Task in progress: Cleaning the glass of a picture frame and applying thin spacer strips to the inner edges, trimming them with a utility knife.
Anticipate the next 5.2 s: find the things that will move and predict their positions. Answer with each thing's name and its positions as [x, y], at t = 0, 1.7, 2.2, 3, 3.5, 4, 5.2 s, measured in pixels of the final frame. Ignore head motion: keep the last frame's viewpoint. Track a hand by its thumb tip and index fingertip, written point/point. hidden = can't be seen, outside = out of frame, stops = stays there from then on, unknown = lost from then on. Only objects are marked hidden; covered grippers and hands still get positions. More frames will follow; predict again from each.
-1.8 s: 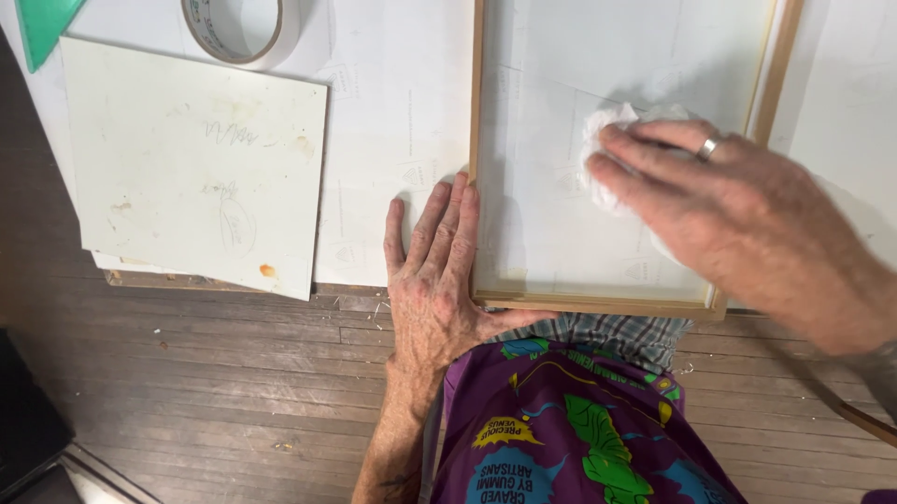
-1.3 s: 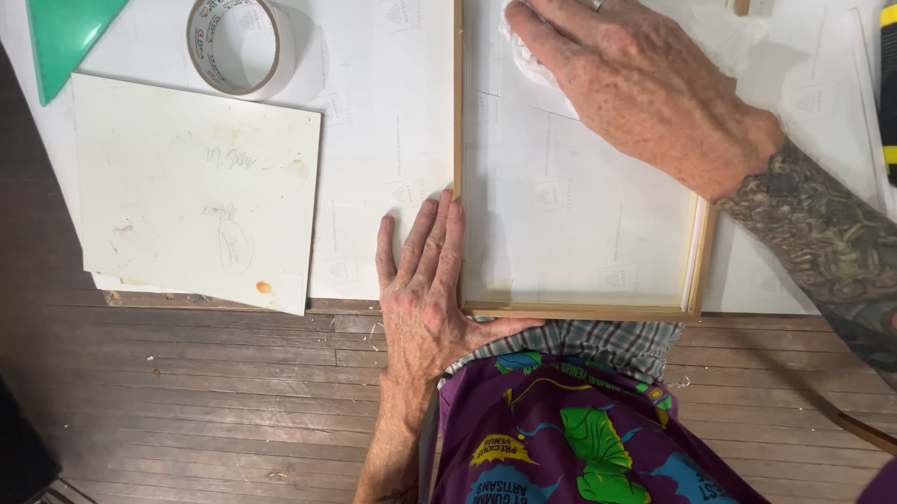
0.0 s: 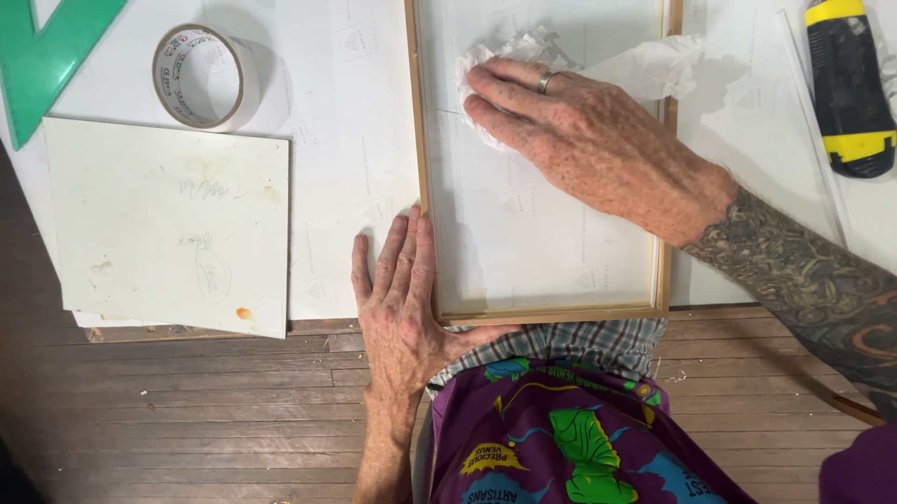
crumpled white wiping cloth: [512, 84] [787, 49] stops
thin white spacer strip: [816, 133] [854, 238] [728, 276] [566, 324] [570, 324] [574, 325] [582, 323]
left hand: [524, 327]/[423, 225] [525, 335]/[429, 222] [521, 329]/[429, 236] [491, 326]/[447, 277] [487, 324]/[443, 280] [491, 327]/[457, 304] [494, 324]/[467, 312]
right hand: [524, 121]/[478, 101] [839, 195]/[866, 177] unknown

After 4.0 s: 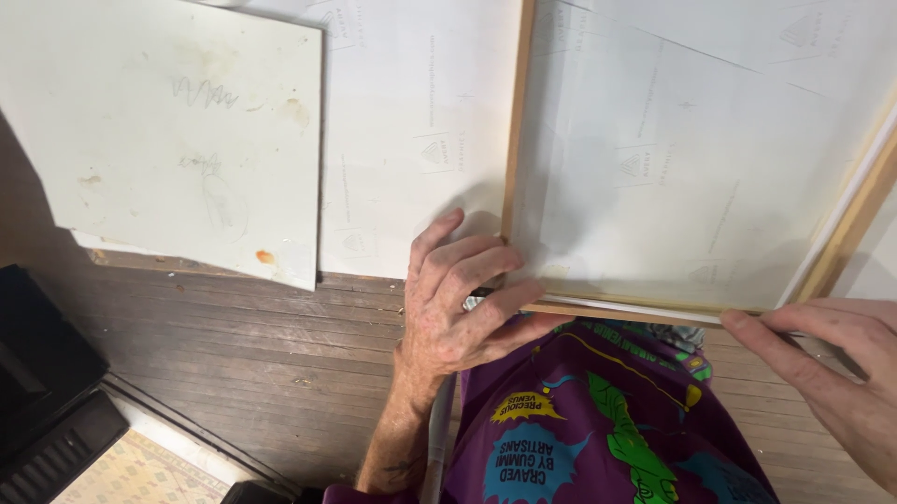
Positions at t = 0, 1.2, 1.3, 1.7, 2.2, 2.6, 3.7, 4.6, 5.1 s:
thin white spacer strip: [659, 311] [669, 314] [678, 313] [683, 312] [675, 312] [681, 308] [728, 309] [688, 291] [759, 292]
left hand: [572, 318]/[534, 285] [574, 311]/[542, 294] [574, 315]/[546, 291] [575, 317]/[546, 295] [570, 315]/[543, 296] [573, 315]/[550, 296] [571, 298]/[552, 279] [618, 314]/[617, 274] [747, 290]/[778, 301]
right hand: [820, 349]/[737, 306] [813, 330]/[821, 303] [821, 333]/[824, 303] [809, 347]/[821, 304] [797, 351]/[812, 301] [865, 359]/[851, 313] [861, 325]/[857, 297] [872, 311]/[807, 278] [868, 331]/[869, 278]

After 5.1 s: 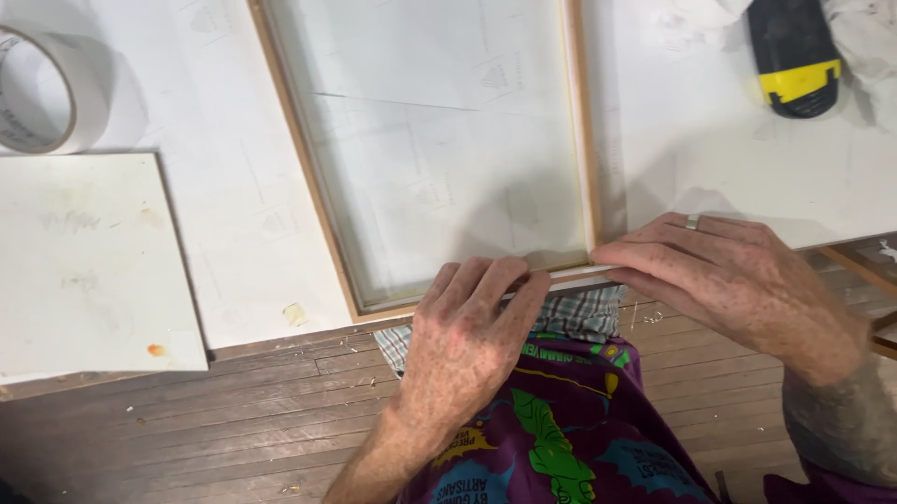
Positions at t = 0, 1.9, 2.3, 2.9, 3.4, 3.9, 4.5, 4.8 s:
yellow and black utility knife: [789, 39] hidden [687, 400] [629, 390] [621, 386] [621, 388] [630, 384] [630, 386]
left hand: [522, 276]/[539, 279] [545, 277]/[575, 268] [551, 275]/[578, 266] [555, 288]/[578, 276] [553, 290]/[584, 273] [550, 290]/[580, 275] stops

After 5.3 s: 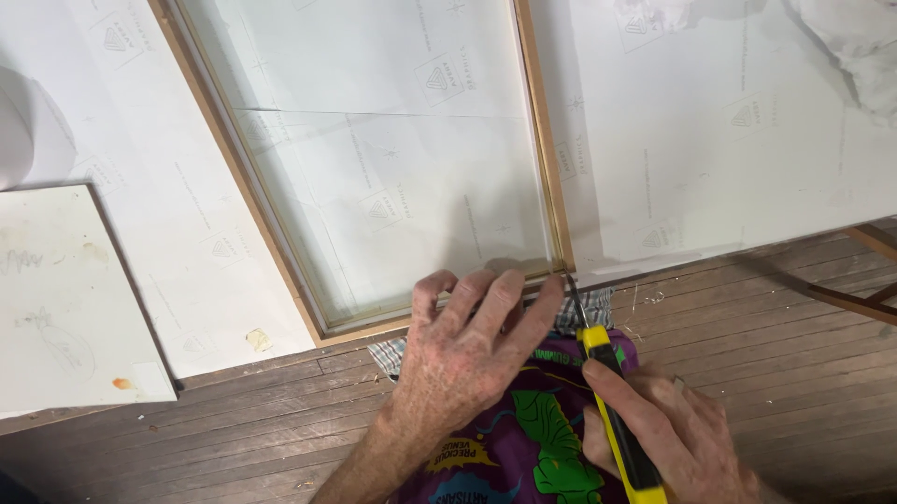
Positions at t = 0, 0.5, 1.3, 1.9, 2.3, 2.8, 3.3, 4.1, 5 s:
thin white spacer strip: [533, 286] [549, 296] [706, 237] [707, 242] [719, 246] [724, 243] [706, 249] [594, 288] [556, 362]
yellow and black utility knife: [617, 399] [838, 452] [780, 341] [790, 341] [786, 341] [822, 342] [819, 345] outside [794, 137]
left hand: [530, 296]/[554, 279] [579, 293]/[591, 287] [743, 236]/[767, 219] [720, 247]/[773, 229] [746, 256]/[812, 258] [757, 261]/[815, 251] [749, 261]/[796, 245] [721, 252]/[746, 235] [628, 368]/[653, 354]
right hand: [599, 403]/[598, 370] [761, 437]/[832, 422] [704, 357]/[745, 326] [710, 349]/[761, 323] [720, 345]/[746, 318] [739, 348]/[771, 324] [723, 346]/[778, 325] [842, 391]/outside [747, 314]/[733, 255]

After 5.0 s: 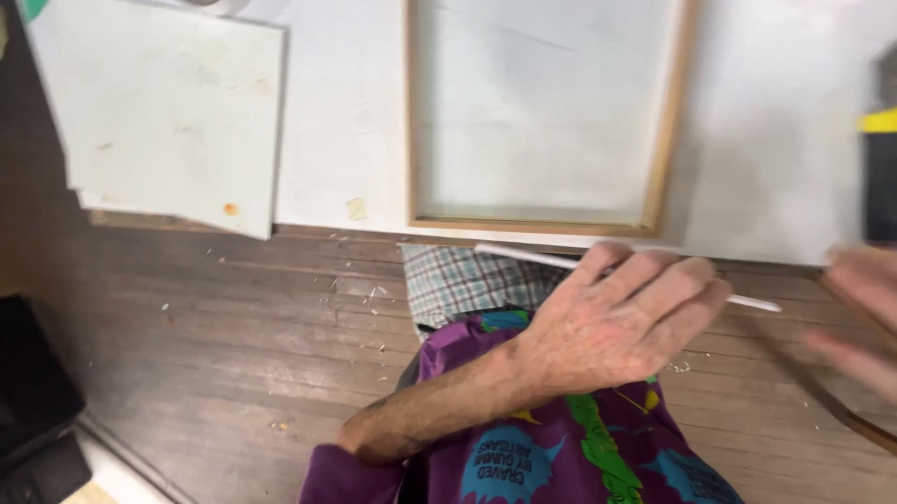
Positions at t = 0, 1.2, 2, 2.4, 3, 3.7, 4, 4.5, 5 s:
thin white spacer strip: [624, 276] [545, 226] [548, 204] [546, 207] [545, 203] [544, 201] [547, 210] [543, 204] [533, 206]
left hand: [694, 289]/[720, 284] [592, 213]/[612, 201] [586, 217]/[620, 207] [595, 223]/[614, 210] [603, 211]/[612, 208] [636, 215]/[647, 204] [578, 240]/[585, 221] [496, 222]/[492, 209] [478, 214]/[474, 211]
right hand: [797, 336]/[803, 267] [700, 266]/[687, 225] [656, 227]/[663, 198] [661, 225]/[662, 197] [673, 209]/[662, 196] [694, 183]/[665, 191] [678, 216]/[662, 198] [692, 203]/[662, 191] [669, 227]/[645, 211]

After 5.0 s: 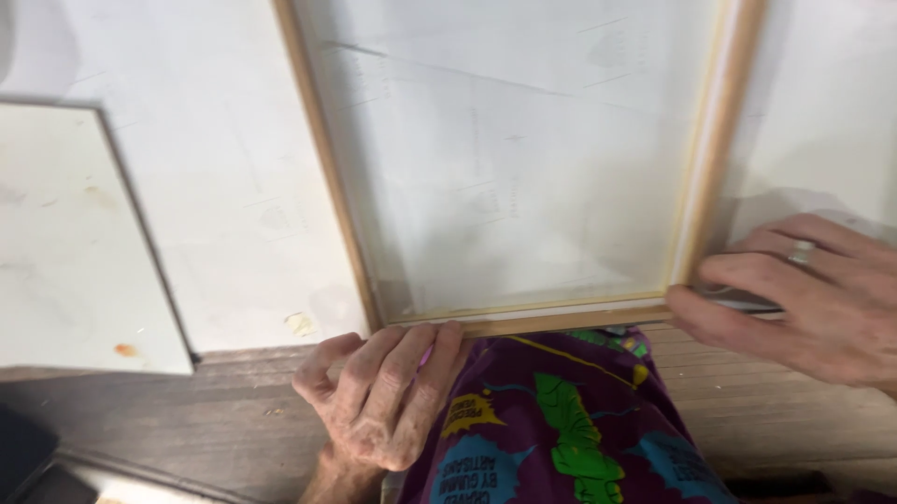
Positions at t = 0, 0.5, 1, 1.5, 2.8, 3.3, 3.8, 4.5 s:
wooden picture frame with glass: [519, 91] [519, 91] [519, 91] [519, 91] [517, 100] [542, 207] [589, 159] [630, 240]
thin white spacer strip: [530, 311] [528, 316] [521, 318] [533, 331] hidden hidden hidden hidden
left hand: [461, 333]/[456, 330] [446, 331]/[416, 337] [443, 338]/[407, 336] [458, 348]/[393, 298] [528, 354]/[538, 340] [448, 453]/[444, 457] [452, 363]/[418, 393] [412, 384]/[387, 353]
right hand: [693, 304]/[664, 289] [701, 312]/[655, 278] [676, 320]/[659, 295] [672, 332]/[692, 270] unknown

